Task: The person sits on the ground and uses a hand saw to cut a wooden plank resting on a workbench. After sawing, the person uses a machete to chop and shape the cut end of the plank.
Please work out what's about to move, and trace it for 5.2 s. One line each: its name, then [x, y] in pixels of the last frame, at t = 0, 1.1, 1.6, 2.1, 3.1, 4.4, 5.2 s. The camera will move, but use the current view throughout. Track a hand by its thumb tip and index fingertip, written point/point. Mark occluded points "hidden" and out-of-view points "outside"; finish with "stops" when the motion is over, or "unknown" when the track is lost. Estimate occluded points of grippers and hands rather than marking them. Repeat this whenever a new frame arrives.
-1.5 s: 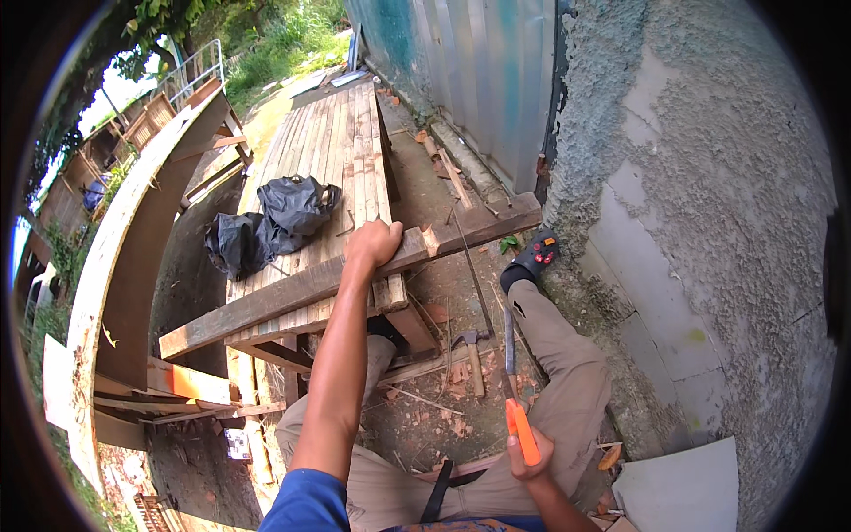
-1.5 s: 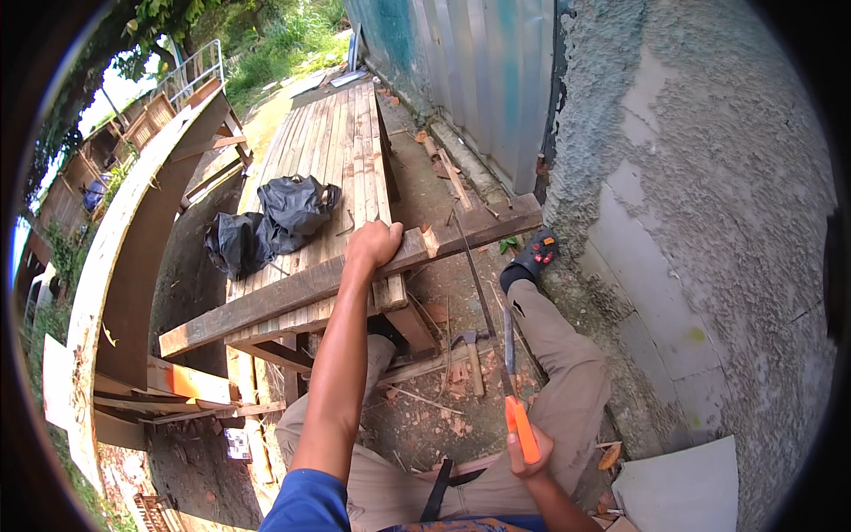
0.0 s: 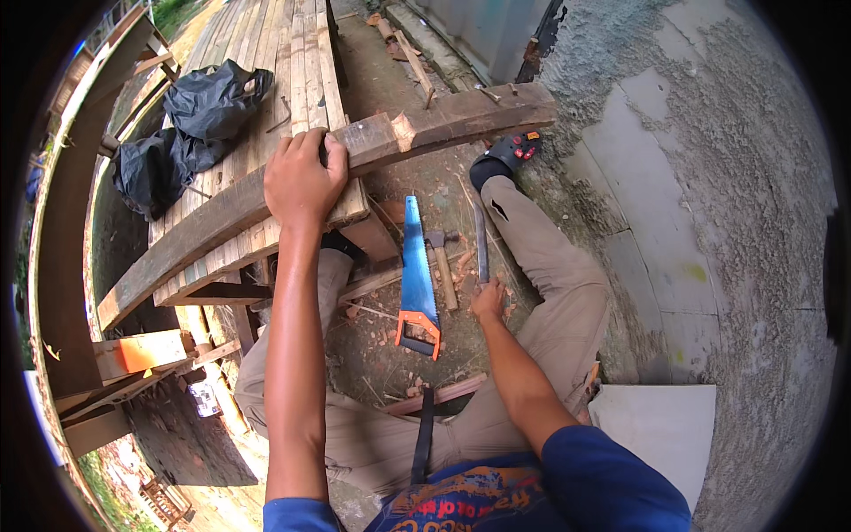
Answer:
machete with wooden handle: [483, 255] [474, 255] [454, 274] [412, 317] [425, 370] [457, 295] [472, 147]
long notched wooden plank: [319, 162] [306, 163] [280, 176] stops
left hand: [330, 137]/[324, 132] [323, 150]/[318, 132] [407, 304]/[405, 294] [386, 311]/[411, 325] [397, 344]/[430, 357] [316, 258]/[323, 273] [290, 169]/[269, 158]
right hand: [476, 289]/[489, 280] [451, 295]/[478, 288] [438, 335]/[456, 319] [437, 407]/[455, 373] [440, 372]/[433, 372] [452, 365]/[462, 336] [482, 165]/[430, 201]

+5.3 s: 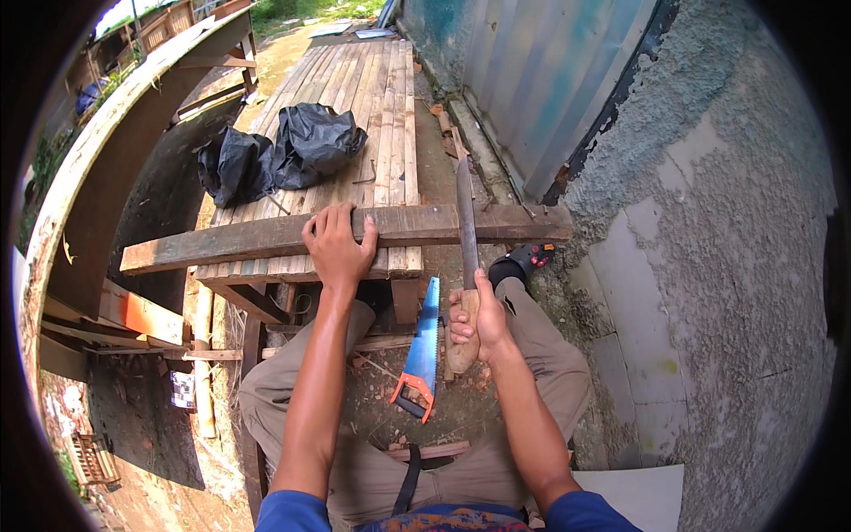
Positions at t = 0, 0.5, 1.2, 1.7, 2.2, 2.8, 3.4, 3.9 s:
machete with wooden handle: [469, 263] [468, 261] [477, 259] [478, 259] [481, 261] [515, 232] [556, 231] [550, 233]
right hand: [483, 266]/[454, 294] [480, 261]/[453, 295] [493, 260]/[468, 295] [495, 256]/[469, 292] [496, 264]/[471, 301] [532, 242]/[493, 272] [574, 250]/[521, 271] [559, 261]/[503, 280]

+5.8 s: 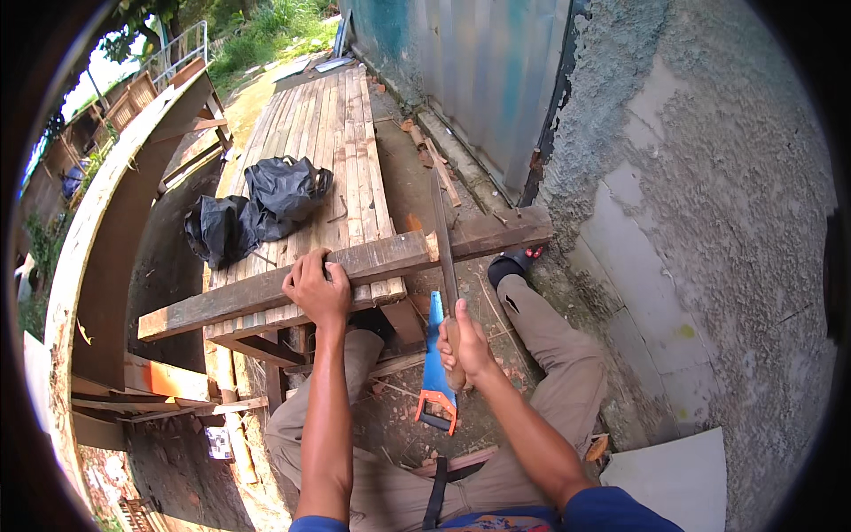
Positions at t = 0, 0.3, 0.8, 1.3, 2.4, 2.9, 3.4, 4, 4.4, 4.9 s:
machete with wooden handle: [451, 286] [551, 237] [535, 230] [500, 239] [493, 252] [461, 283] [455, 287] [460, 284] [484, 256] [593, 246]
right hand: [459, 298]/[443, 334] [527, 291]/[475, 307] [521, 291]/[469, 311] [510, 278]/[470, 315] [502, 300]/[468, 330] [481, 311]/[457, 342] [473, 309]/[455, 343] [481, 315]/[457, 346] [498, 310]/[467, 329] [555, 301]/[492, 311]

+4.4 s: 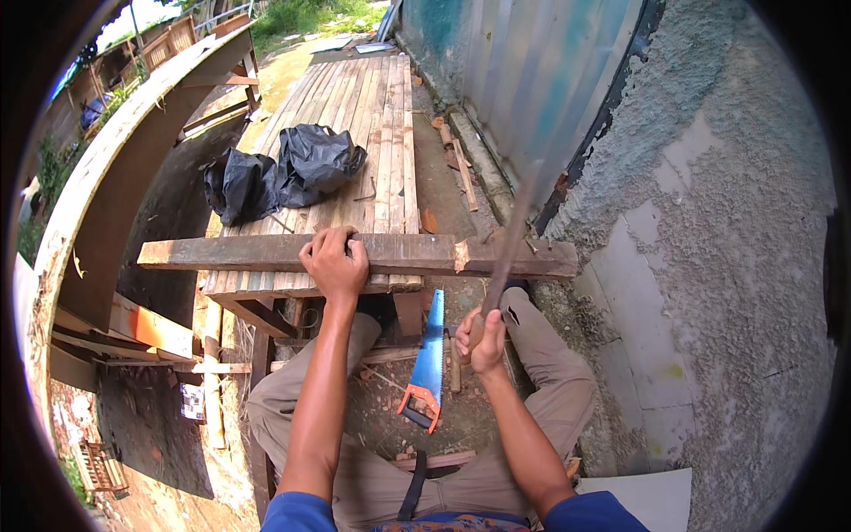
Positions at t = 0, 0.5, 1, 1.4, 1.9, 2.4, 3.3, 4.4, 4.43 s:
machete with wooden handle: [503, 266] [612, 276] [627, 274] [494, 291] [469, 299] [468, 306] [624, 285] [628, 273] [633, 283]
right hand: [508, 321]/[473, 335] [569, 321]/[505, 321] [601, 323]/[527, 323] [512, 330]/[475, 357] [488, 334]/[457, 361] [478, 334]/[455, 364] [586, 328]/[524, 324] [587, 325]/[517, 323] [606, 332]/[530, 317]

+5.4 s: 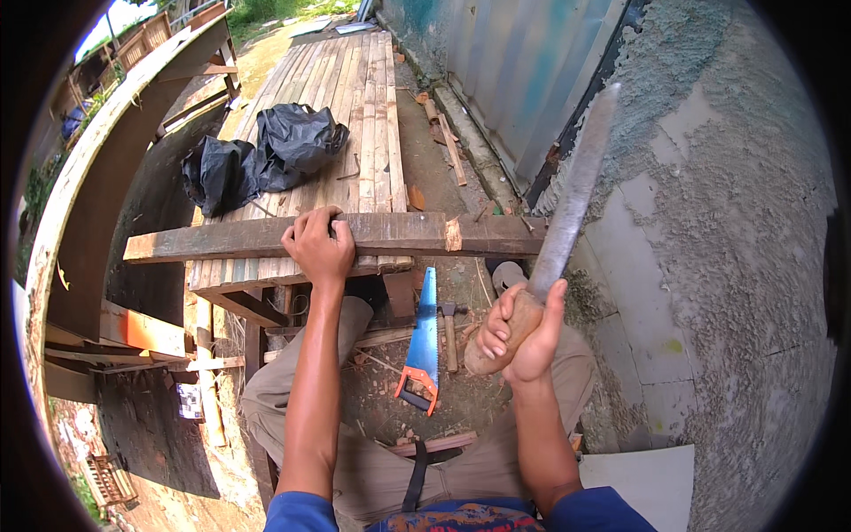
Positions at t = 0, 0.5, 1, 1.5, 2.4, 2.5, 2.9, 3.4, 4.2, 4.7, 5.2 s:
machete with wooden handle: [556, 250] [504, 267] [465, 275] [461, 282] [636, 260] [539, 252] [630, 250] [561, 229] [474, 254] [601, 247] [658, 263]
right hand: [570, 279]/[510, 313] [521, 293]/[475, 331] [482, 291]/[454, 334] [470, 300]/[445, 338] [619, 302]/[544, 293] [529, 294]/[480, 304] [623, 287]/[545, 293] [577, 257]/[508, 287] [477, 269]/[448, 306] [558, 282]/[499, 279] [632, 309]/[553, 285]

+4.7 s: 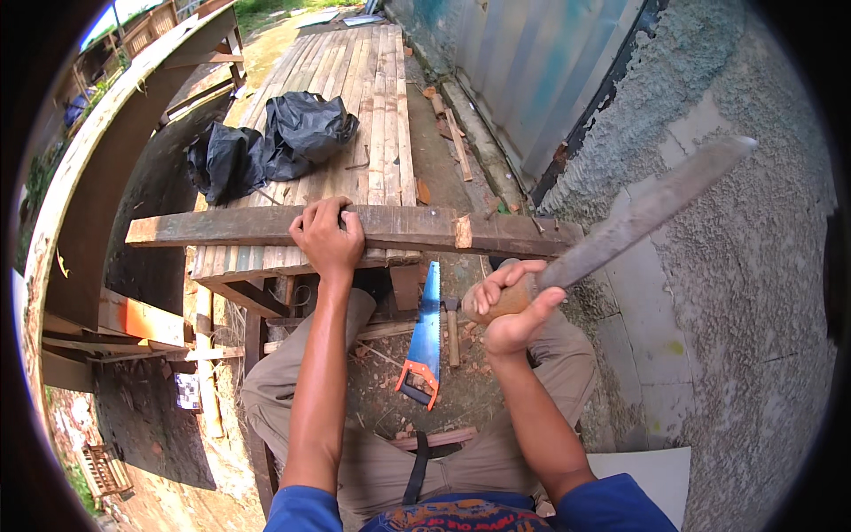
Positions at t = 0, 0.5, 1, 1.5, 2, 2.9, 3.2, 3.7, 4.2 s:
machete with wooden handle: [605, 243] [661, 261] [648, 238] [563, 243] [522, 275] [496, 346] [469, 366] [479, 344] [484, 345]
long notched wooden plank: [358, 226] [355, 227] [353, 226] [346, 227] [347, 226] [363, 226] [369, 229] [374, 228] [377, 227]
left hand: [344, 213]/[346, 203] [341, 214]/[343, 206] [340, 214]/[342, 204] [342, 215]/[341, 206] [340, 214]/[342, 205] [401, 228]/[394, 202] [446, 253]/[443, 226] stops
right hand: [562, 277]/[503, 274] [635, 305]/[558, 280] [637, 288]/[554, 288] [586, 284]/[514, 313] [553, 298]/[496, 338] [490, 392]/[480, 405] [467, 392]/[467, 396] [478, 383]/[468, 393] [482, 380]/[472, 393]

